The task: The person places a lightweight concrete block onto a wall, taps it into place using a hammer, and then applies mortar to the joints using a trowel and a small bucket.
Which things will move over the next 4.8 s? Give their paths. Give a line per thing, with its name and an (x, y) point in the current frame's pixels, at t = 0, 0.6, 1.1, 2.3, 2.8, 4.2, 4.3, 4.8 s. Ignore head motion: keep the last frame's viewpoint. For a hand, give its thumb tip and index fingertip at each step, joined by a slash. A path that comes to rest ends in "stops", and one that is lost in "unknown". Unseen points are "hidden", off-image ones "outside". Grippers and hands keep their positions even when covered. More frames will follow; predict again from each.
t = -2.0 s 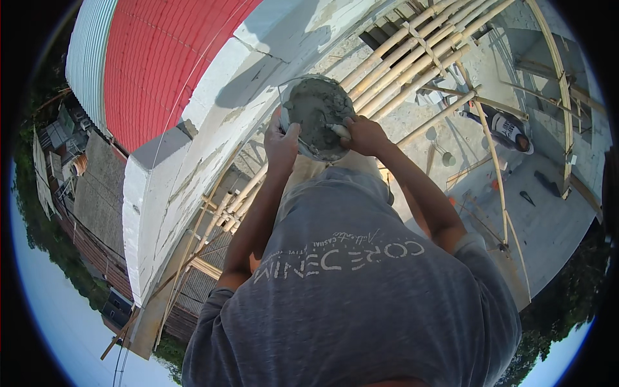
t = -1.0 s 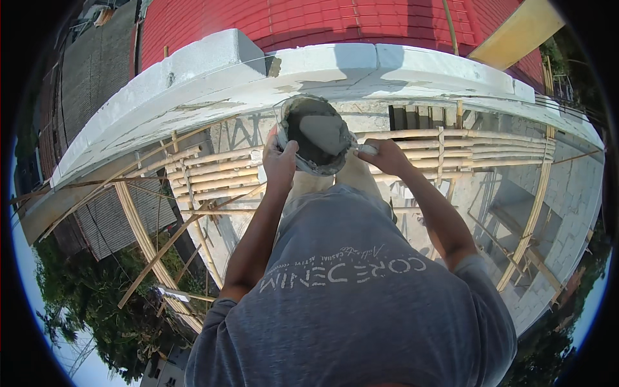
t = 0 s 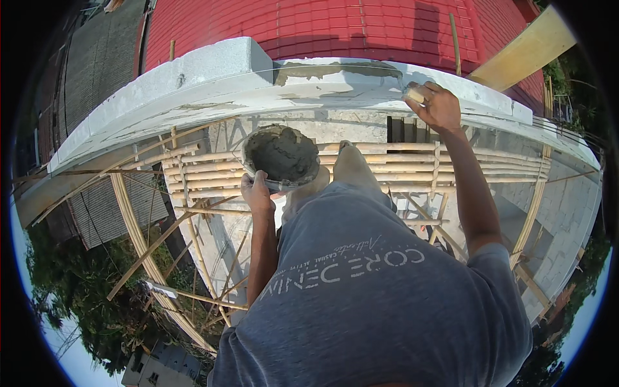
small mortar bucket: (280, 158) (286, 151) (283, 151) (319, 151) (335, 140) (350, 144) (353, 146) (347, 144)
wooden-handled trowel: (392, 77) (361, 70) (425, 74) (332, 156) (378, 125) (387, 149) (380, 153) (389, 121)
left hand: (263, 170)/(260, 173) (266, 160)/(262, 165) (263, 157)/(258, 162) (300, 152)/(295, 153) (314, 147)/(314, 135) (331, 146)/(327, 146) (333, 148)/(329, 148) (323, 146)/(324, 134)
right hand: (408, 96)/(412, 84) (383, 92)/(380, 76) (424, 106)/(434, 98) (341, 167)/(343, 163) (393, 151)/(397, 151) (395, 169)/(400, 166) (387, 164)/(393, 163) (392, 148)/(391, 149)

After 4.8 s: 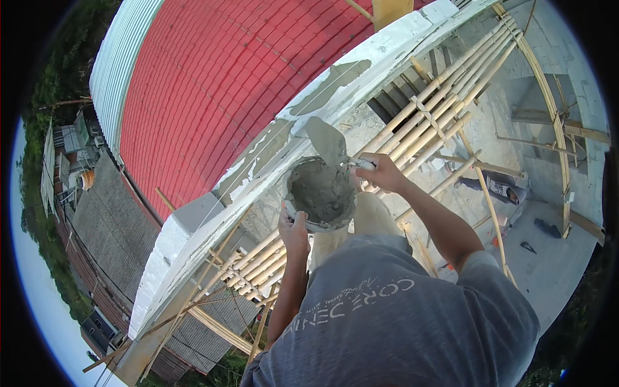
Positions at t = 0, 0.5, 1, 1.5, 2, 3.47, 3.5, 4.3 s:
small mortar bucket: (320, 193) (309, 200) (302, 205) (304, 211) (301, 224) (288, 251) stops
wooden-handled trowel: (335, 148) (352, 85) (334, 94) (359, 60) (281, 139) (218, 202) (221, 202) (272, 223)
left hand: (302, 212)/(297, 202) (292, 219)/(287, 215) (284, 224)/(279, 220) (294, 234)/(290, 232) (300, 248)/(296, 245) (293, 273)/(291, 271) (294, 275)/(291, 273) (293, 278)/(291, 275)
right hand: (355, 169)/(357, 168) (359, 75)/(352, 84) (350, 104)/(344, 118) (383, 88)/(385, 78) (320, 150)/(312, 138) (243, 235)/(245, 221) (243, 239)/(245, 226) (294, 239)/(293, 223)

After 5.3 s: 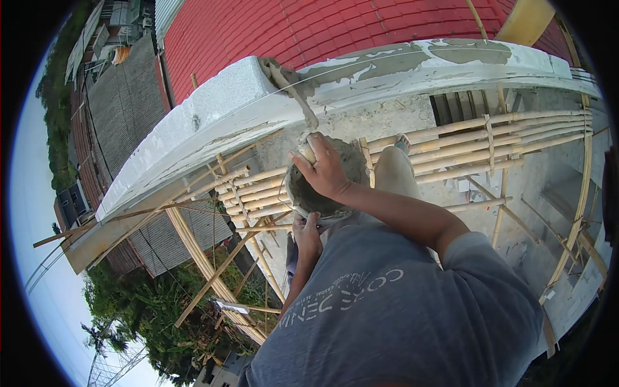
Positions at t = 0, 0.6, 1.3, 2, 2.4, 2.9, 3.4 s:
small mortar bucket: (327, 184) (329, 171) (332, 175) (333, 174) (335, 173) (365, 163) (425, 142)
wooden-handled trowel: (295, 99) (293, 122) (347, 164) (374, 164) (389, 165) (413, 180) hidden
left hand: (316, 211)/(314, 208) (311, 207)/(309, 202) (315, 203)/(311, 197) (314, 201)/(313, 196) (313, 199)/(311, 192) (351, 181)/(336, 170) (387, 165)/(384, 132)
right hand: (296, 157)/(308, 143) (282, 173)/(296, 152) (365, 174)/(368, 170) (323, 145)/(322, 118) (299, 170)/(290, 156) (344, 151)/(349, 148) (419, 163)/(421, 160)

